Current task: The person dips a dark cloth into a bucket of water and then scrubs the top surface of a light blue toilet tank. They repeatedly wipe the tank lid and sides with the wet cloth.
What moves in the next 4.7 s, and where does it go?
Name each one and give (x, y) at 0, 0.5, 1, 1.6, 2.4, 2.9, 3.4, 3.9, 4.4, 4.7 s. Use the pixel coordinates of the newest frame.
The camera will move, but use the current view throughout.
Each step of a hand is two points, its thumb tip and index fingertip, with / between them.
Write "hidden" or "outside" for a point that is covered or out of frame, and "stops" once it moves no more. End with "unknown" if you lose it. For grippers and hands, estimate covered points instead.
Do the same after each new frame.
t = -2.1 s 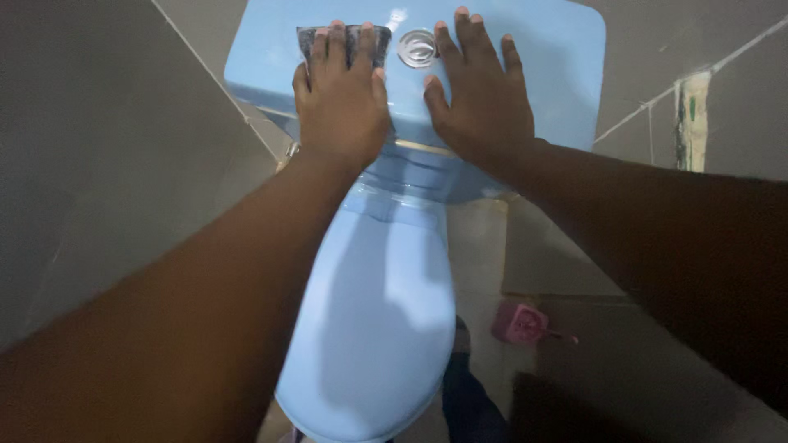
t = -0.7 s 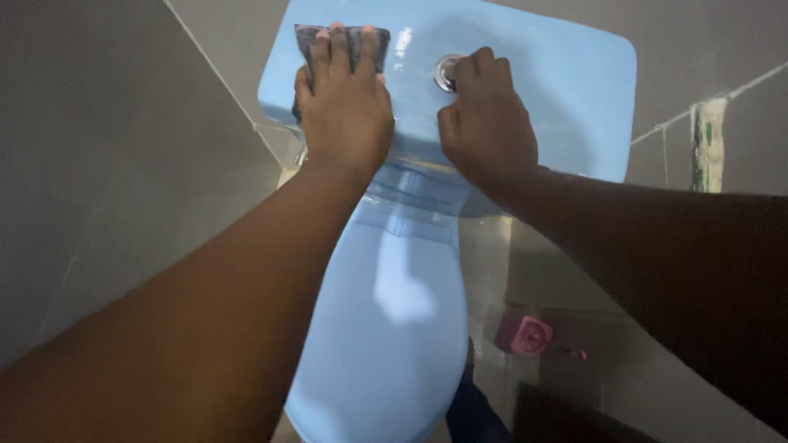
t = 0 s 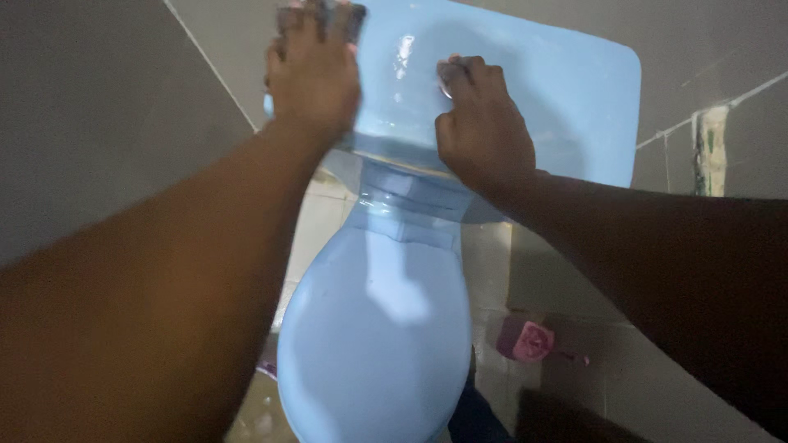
dark gray scrubbing cloth: (320, 30) (346, 44) (373, 40) (393, 47) (432, 36) (397, 28) (371, 43) (374, 35) (359, 25) (325, 43)
left hand: (349, 52)/outside (376, 59)/(370, 4) (409, 58)/(399, 6) (342, 86)/(342, 65) (345, 110)/(315, 55) (342, 116)/(298, 55) (348, 98)/(285, 69) (361, 92)/(302, 68) (357, 103)/(303, 68) (351, 91)/(300, 69)
right hand: (454, 119)/(445, 70) (448, 120)/(444, 70) (447, 125)/(441, 72) (371, 104)/(355, 58) (420, 80)/(409, 36) (404, 75)/(378, 34) (379, 88)/(349, 51) (385, 79)/(353, 42) (367, 65)/(331, 27) (344, 81)/(303, 51)

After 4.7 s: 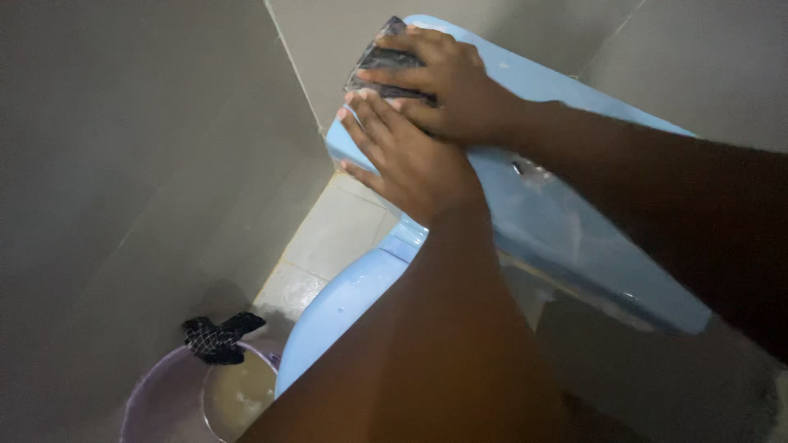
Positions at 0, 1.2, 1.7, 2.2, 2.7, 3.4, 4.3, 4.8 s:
dark gray scrubbing cloth: (394, 65) (424, 28) (460, 30) (494, 33) (542, 51) (623, 86) (671, 105) (676, 134)
left hand: (414, 116)/(367, 89) (409, 129)/(366, 85) (410, 139)/(374, 86) (415, 136)/(373, 80) (421, 125)/(403, 67) (556, 135)/(539, 87) stops
right hand: (405, 104)/(371, 71) (429, 67)/(414, 21) (447, 50)/(459, 21) (474, 51)/(495, 39) (522, 63)/(533, 50) (600, 100)/(619, 76) (650, 121)/(691, 100) (652, 169)/(695, 132)

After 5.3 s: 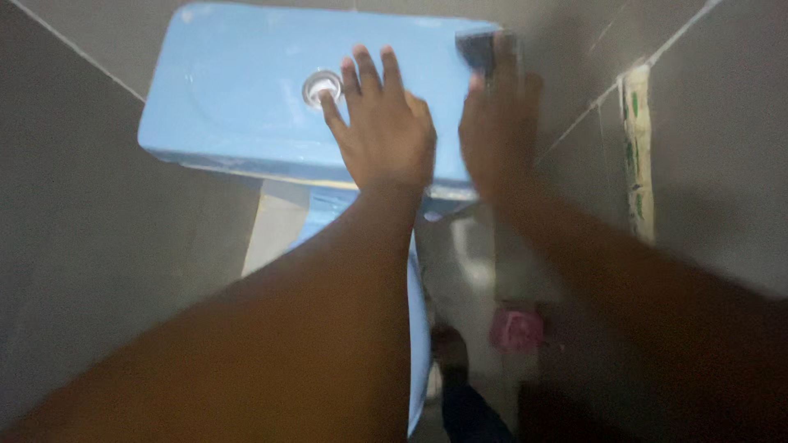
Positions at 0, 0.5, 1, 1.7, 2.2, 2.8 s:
dark gray scrubbing cloth: (488, 53) (481, 45) (490, 35) (435, 123) (410, 119) (445, 73)
left hand: (409, 98)/(384, 51) (434, 115)/(406, 67) (431, 133)/(425, 82) (391, 140)/(362, 89) (389, 139)/(333, 84) (400, 137)/(338, 79)
right hand: (476, 82)/(495, 47) (472, 76)/(504, 35) (476, 68)/(500, 27) (432, 167)/(432, 119) (412, 155)/(408, 119) (439, 107)/(441, 55)

